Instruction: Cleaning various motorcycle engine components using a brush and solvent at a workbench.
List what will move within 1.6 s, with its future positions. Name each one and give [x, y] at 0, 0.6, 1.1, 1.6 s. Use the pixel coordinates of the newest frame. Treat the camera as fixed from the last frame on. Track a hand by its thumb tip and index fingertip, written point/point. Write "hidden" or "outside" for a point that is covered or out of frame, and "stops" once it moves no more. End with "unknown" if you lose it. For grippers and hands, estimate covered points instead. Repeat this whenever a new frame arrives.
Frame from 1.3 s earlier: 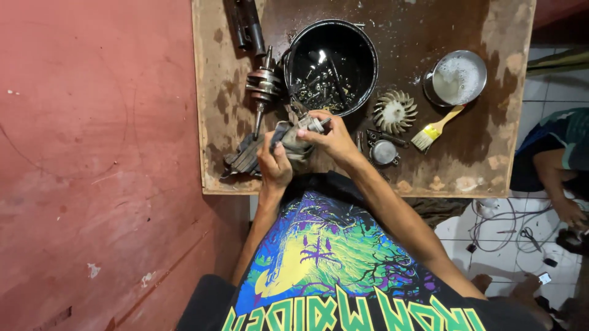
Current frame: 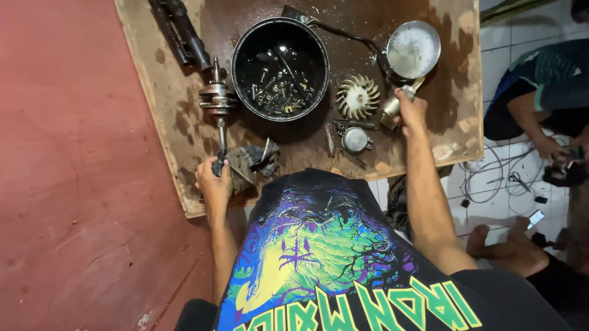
cylindrical metal starter motor: [398, 104] [381, 105] stops
dirty grey rag: [245, 164] [239, 163] [231, 173] [231, 173]
yellow paintbrush: [413, 90] [399, 104] [397, 110] [400, 116]
left hand: [227, 162]/[217, 160] [226, 171]/[212, 165] [220, 133]/[207, 128] [214, 119]/[208, 119]
right hand: [397, 90]/[397, 96] [396, 107]/[399, 100] [398, 101]/[414, 100] [401, 107]/[402, 110]

